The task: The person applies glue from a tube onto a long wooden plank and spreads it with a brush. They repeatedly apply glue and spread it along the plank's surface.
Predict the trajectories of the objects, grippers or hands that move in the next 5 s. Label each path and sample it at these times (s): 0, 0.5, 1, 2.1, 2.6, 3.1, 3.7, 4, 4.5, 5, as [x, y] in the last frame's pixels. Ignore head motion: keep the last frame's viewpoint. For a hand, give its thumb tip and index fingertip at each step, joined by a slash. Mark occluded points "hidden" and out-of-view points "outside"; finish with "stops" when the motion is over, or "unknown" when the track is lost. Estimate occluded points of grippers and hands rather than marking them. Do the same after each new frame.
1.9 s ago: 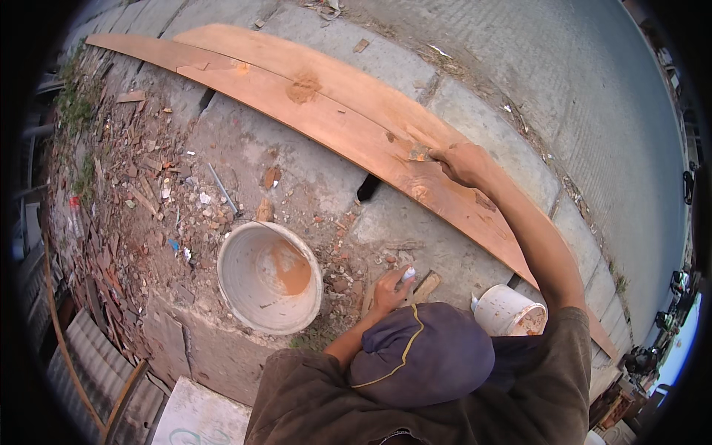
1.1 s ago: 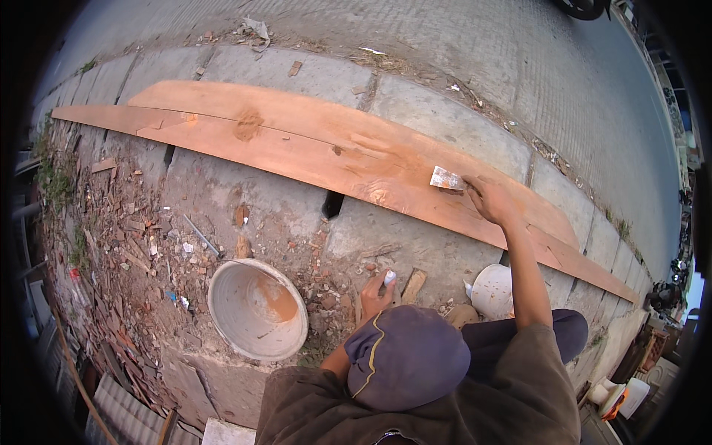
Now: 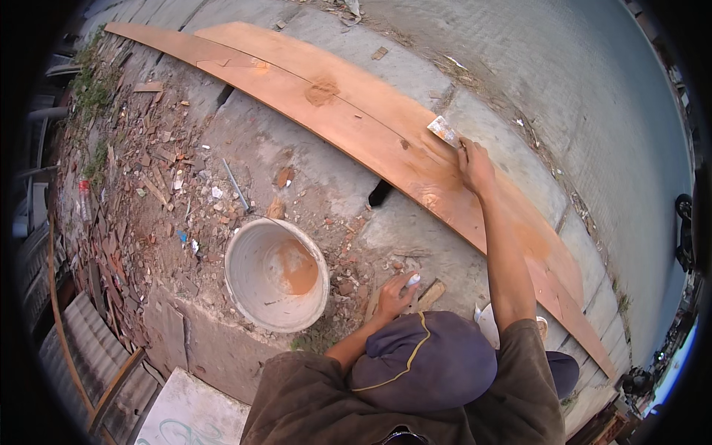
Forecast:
putty knife with wooden handle: [452, 138] [463, 159] stops
small white glue bottle: [413, 280] [405, 240] [452, 171] [432, 144] [431, 145] [438, 148] [436, 148] [442, 153] [436, 151] [436, 150]
left hand: [417, 285]/[415, 272] [407, 247]/[403, 237] [421, 289]/[418, 271] [413, 297]/[413, 288] stops
right hand: [461, 151]/[463, 138] [417, 244]/[414, 232] [457, 169]/[450, 169] [430, 142]/[435, 147] [430, 144]/[435, 146] [439, 146]/[441, 150] [434, 147]/[439, 149] [442, 151]/[444, 153] [435, 150]/[438, 152] [435, 149]/[440, 152]

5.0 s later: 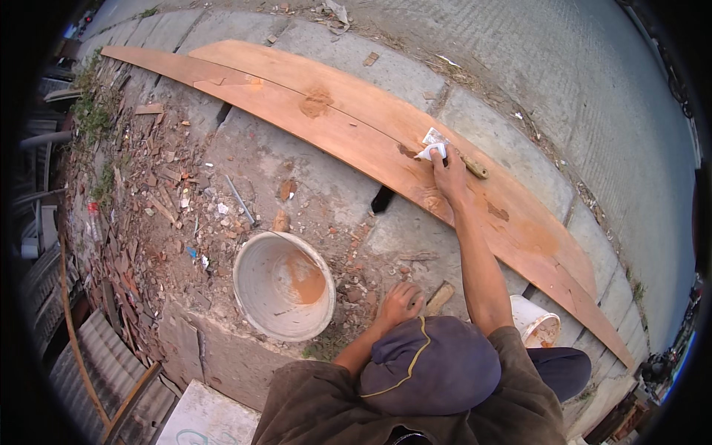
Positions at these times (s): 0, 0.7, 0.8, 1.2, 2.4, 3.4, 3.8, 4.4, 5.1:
right hand: [433, 150]/[438, 152] [440, 154]/[443, 155] [438, 154]/[442, 153] [436, 155]/[440, 152] [441, 152]/[445, 152] [441, 152]/[446, 156] [434, 147]/[440, 149] [425, 139]/[431, 140] [430, 142]/[435, 143]

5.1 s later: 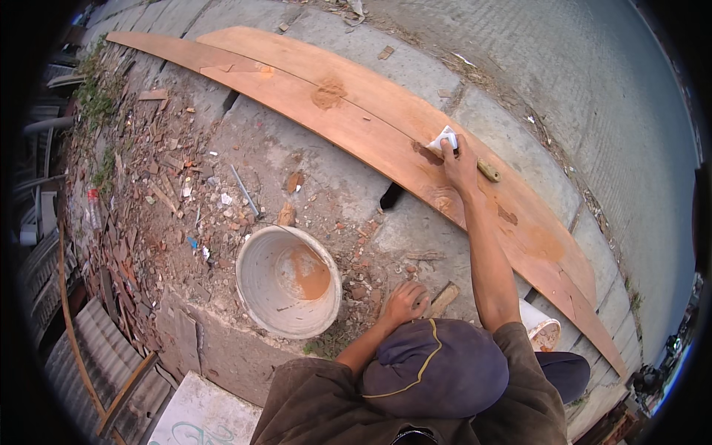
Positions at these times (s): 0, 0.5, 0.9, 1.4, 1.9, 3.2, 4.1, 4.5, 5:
small white glue bottle: [444, 141] [438, 138] [436, 137] [441, 141] [435, 138] [469, 156] [443, 261] [465, 276] [465, 276]
left hand: [426, 299]/[425, 289] [426, 298]/[425, 289] [426, 298]/[424, 289] [426, 299]/[424, 290] [425, 298]/[425, 289] [426, 298]/[424, 290] [420, 294]/[415, 288] [396, 273]/[391, 272] [572, 417]/[596, 385]
right hand: [443, 140]/[449, 141] [436, 137]/[442, 137] [434, 135]/[440, 134] [439, 141]/[444, 141] [431, 137]/[440, 140] [467, 156]/[467, 159] [449, 260]/[443, 263] [562, 339]/[548, 353] [609, 389]/[605, 386]

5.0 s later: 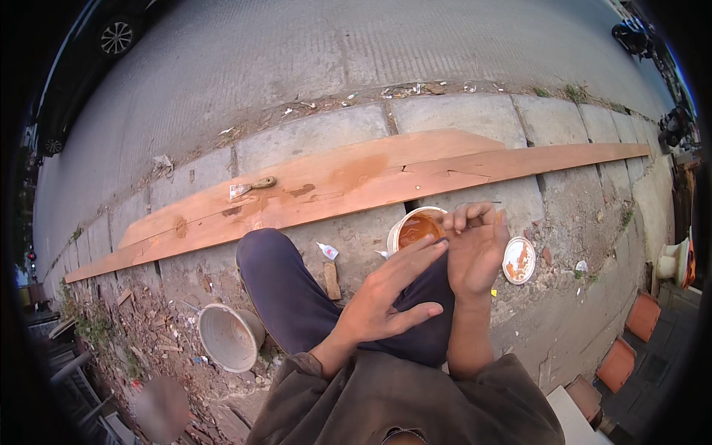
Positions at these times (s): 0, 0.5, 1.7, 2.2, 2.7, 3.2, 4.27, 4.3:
putty knife with wooden handle: [251, 187] [251, 187] [251, 187] [266, 166] [289, 236] [283, 237] [309, 283] [309, 283]
small white glue bottle: [384, 254] hidden [332, 250] [331, 229] hidden hidden [291, 257] [292, 259]
left hand: [422, 298]/[418, 237] [243, 405]/[218, 376] [281, 258]/[286, 255] [281, 239]/[293, 239] [285, 230]/[297, 230] [286, 233]/[297, 233] [264, 268]/[265, 261] [264, 269]/[264, 262]
right hand: [506, 210]/[485, 216] [361, 244]/[364, 241] [270, 236]/[270, 222] [281, 183]/[273, 163] [291, 244]/[290, 229] [283, 246]/[286, 235] [317, 288]/[322, 278] [317, 287]/[323, 277]

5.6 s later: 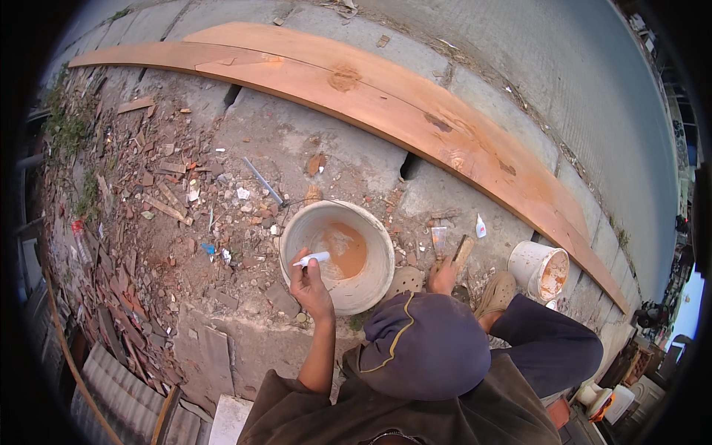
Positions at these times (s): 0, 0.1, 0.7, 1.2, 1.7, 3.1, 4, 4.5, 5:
putty knife with wooden handle: [439, 246] [453, 253] [351, 59] [405, 80] [422, 132] [396, 107] [369, 184] stops
small white glue bottle: [315, 258] [302, 260] [298, 258] [280, 266] [257, 281] [250, 276] [370, 131] [370, 62] [363, 64]
left hand: [316, 257]/[312, 247] [302, 263]/[296, 254] [304, 258]/[297, 250] [275, 266]/[270, 262] [249, 285]/[243, 279] [247, 275]/[241, 271] [352, 178]/[330, 161] [290, 277]/[268, 282] [288, 278]/[268, 284]
right hand: [441, 265]/[451, 259] [446, 269]/[455, 261] [361, 62]/[356, 58] [415, 78]/[405, 80] [437, 139]/[425, 126] [411, 114]/[402, 104] [371, 131]/[366, 129] [368, 59]/[367, 64] [362, 61]/[364, 65]

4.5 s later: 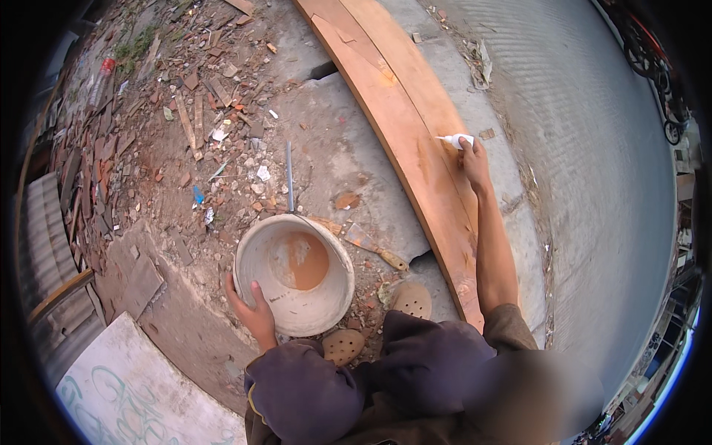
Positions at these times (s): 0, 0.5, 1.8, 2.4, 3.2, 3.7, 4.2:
small white glue bottle: [459, 141] [453, 139] [455, 140] [453, 141] [458, 150] [461, 155] [464, 156]
right hand: [461, 138]/[455, 140] [454, 136]/[452, 139] [455, 137]/[453, 141] [454, 138]/[452, 141] [460, 145]/[456, 149] [463, 152]/[459, 155] [465, 151]/[462, 155]

